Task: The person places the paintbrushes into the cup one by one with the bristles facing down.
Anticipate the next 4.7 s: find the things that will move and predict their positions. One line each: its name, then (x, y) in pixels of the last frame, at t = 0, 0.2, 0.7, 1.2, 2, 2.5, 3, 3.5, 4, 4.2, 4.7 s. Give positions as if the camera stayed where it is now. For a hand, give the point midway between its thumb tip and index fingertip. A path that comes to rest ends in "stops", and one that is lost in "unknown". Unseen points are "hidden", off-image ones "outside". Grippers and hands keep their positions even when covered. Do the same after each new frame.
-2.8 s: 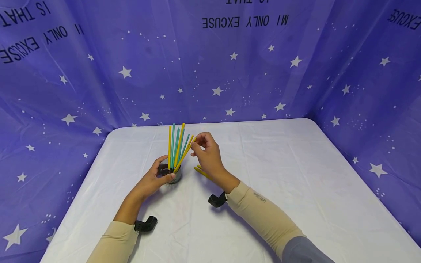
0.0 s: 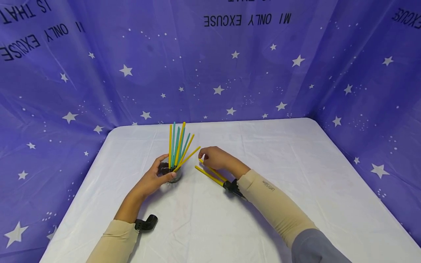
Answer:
thick yellow paintbrush: (220, 177) (221, 172) (220, 160) (207, 148) (190, 145) (185, 152) stops
right hand: (201, 162) (202, 153) (211, 131) (217, 119) (204, 124) (194, 133) (195, 142) (195, 159) (196, 167) stops

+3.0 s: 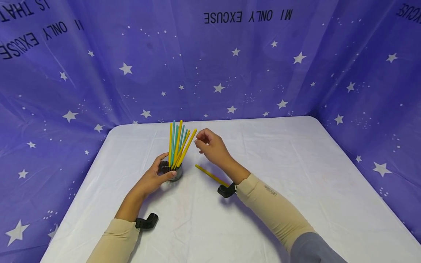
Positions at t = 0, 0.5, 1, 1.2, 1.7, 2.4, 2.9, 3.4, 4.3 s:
thick yellow paintbrush: (221, 182) (221, 182) (221, 182) (221, 182) (221, 182) (221, 180) (217, 175) (208, 165) (197, 146)
right hand: (195, 141) (195, 158) (196, 165) (196, 167) (197, 168) (198, 163) (201, 150) (206, 134) (215, 121)

